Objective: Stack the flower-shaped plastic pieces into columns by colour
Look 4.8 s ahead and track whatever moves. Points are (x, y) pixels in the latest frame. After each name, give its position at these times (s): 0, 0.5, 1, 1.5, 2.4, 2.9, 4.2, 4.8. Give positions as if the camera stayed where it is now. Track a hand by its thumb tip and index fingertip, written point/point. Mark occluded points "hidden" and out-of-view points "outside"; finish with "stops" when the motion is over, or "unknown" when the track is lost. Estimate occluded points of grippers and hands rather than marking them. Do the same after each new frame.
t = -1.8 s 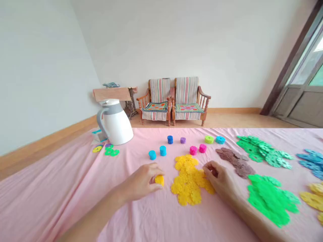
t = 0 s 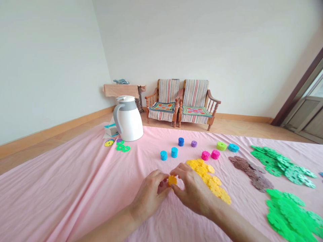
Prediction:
yellow flower-shaped plastic piece: hidden hidden (202, 170) (173, 180) (172, 180) (172, 180) (172, 180) hidden
yellow flower-shaped plastic piece: hidden hidden hidden hidden (190, 162) (184, 166) stops
yellow flower-shaped plastic piece: hidden hidden hidden hidden hidden hidden (187, 193) (173, 180)
right hand: (175, 182)/(171, 182) (208, 163)/(204, 163) (204, 172)/(200, 168) (177, 184)/(174, 180) (191, 164)/(188, 159) (194, 162)/(189, 163) (192, 199)/(187, 197) (175, 184)/(174, 181)

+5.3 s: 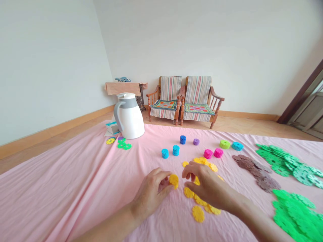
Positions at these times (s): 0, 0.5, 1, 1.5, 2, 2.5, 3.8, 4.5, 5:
yellow flower-shaped plastic piece: (189, 192) (189, 191) (174, 177) (174, 179) (174, 179) hidden hidden hidden hidden
yellow flower-shaped plastic piece: hidden hidden hidden (190, 188) (190, 187) (175, 177) (174, 178) (174, 178) hidden
yellow flower-shaped plastic piece: hidden hidden hidden hidden hidden hidden (196, 170) (194, 174) (176, 176)
left hand: (174, 185)/(176, 179) (175, 185)/(177, 176) (176, 186)/(177, 178) (174, 186)/(176, 180) (174, 185)/(175, 183) (172, 186)/(174, 183) (164, 190)/(173, 178) (164, 185)/(173, 180) (176, 185)/(176, 177)
right hand: (190, 183)/(184, 182) (198, 195)/(188, 191) (179, 182)/(177, 177) (194, 184)/(190, 181) (195, 189)/(191, 188) (179, 181)/(174, 176) (198, 169)/(192, 168) (195, 175)/(191, 174) (180, 172)/(180, 174)

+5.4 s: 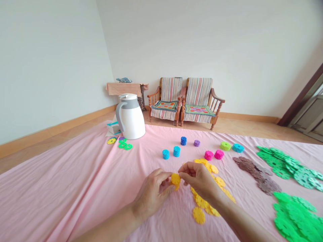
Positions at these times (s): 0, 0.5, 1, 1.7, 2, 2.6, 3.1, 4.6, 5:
yellow flower-shaped plastic piece: (187, 166) (187, 166) (187, 166) (187, 166) (187, 166) (187, 166) (187, 166) (177, 168) (178, 168)
yellow flower-shaped plastic piece: hidden hidden (198, 176) (187, 174) (176, 177) stops
left hand: (177, 185)/(178, 181) (177, 186)/(179, 176) (177, 184)/(178, 175) (178, 185)/(178, 175) (178, 184)/(179, 176) (177, 186)/(177, 174) (174, 181)/(175, 173) (168, 171)/(170, 171) (168, 170)/(171, 173)
right hand: (181, 175)/(180, 177) (211, 176)/(201, 173) (204, 178)/(198, 176) (193, 172)/(192, 175) (182, 177)/(181, 177) (193, 171)/(191, 173) (198, 179)/(194, 176) (183, 170)/(176, 159) (211, 188)/(199, 182)

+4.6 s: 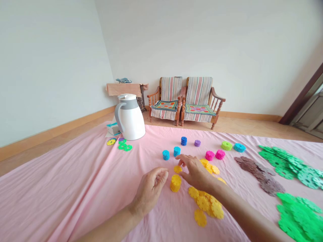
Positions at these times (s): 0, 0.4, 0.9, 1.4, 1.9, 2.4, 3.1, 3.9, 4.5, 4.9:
yellow flower-shaped plastic piece: hidden hidden (201, 182) (178, 167) (178, 169) (178, 169) hidden hidden hidden hidden
yellow flower-shaped plastic piece: hidden (193, 192) (193, 192) (193, 192) (193, 192) (193, 191) (177, 168) stops
left hand: (168, 173)/(170, 172) (168, 172)/(171, 174) (169, 171)/(171, 173) (168, 173)/(170, 173) (169, 172)/(172, 176) (169, 173)/(171, 174) (168, 172)/(170, 173) (166, 168)/(177, 169) (169, 168)/(176, 168) (172, 170)/(177, 166)
right hand: (183, 171)/(176, 160) (212, 190)/(200, 183) (208, 188)/(200, 181) (181, 171)/(177, 165) (195, 187)/(193, 182) (201, 196)/(197, 190) (182, 171)/(178, 166) (192, 173)/(186, 177) (199, 168)/(192, 167) (210, 168)/(201, 164)

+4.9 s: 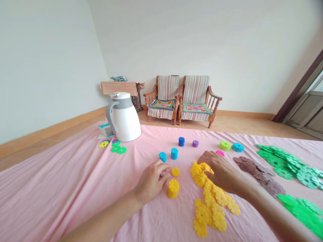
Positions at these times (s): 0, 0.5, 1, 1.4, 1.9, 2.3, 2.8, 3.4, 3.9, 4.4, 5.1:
right hand: (209, 171)/(199, 166) (207, 164)/(202, 166) (204, 173)/(200, 168) (202, 165)/(198, 168) (196, 170)/(191, 170) (210, 157)/(205, 144) (210, 159)/(205, 155) (212, 159)/(204, 153) (216, 155)/(205, 156) (214, 155)/(207, 158) (194, 187)/(187, 183)

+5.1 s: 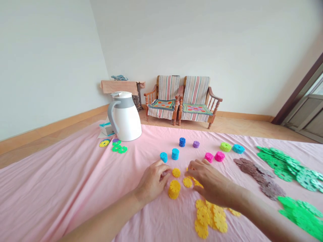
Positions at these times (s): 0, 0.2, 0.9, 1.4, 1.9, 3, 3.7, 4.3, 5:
yellow flower-shaped plastic piece: (188, 182) (188, 183) (177, 172) (176, 172) (176, 172) (176, 172) hidden hidden hidden
yellow flower-shaped plastic piece: hidden hidden hidden hidden hidden (188, 183) (177, 171) stops
left hand: (170, 173)/(175, 174) (170, 174)/(175, 174) (168, 174)/(174, 174) (168, 174)/(173, 175) (166, 175)/(172, 177) (167, 174)/(174, 175) (167, 174)/(174, 176) (165, 175)/(173, 175) (172, 190)/(174, 173)
right hand: (195, 188)/(188, 184) (193, 187)/(189, 183) (183, 176)/(179, 170) (183, 173)/(179, 168) (205, 178)/(199, 175) (195, 187)/(187, 185) (185, 175)/(181, 169) (188, 171)/(185, 168) (223, 203)/(223, 211)

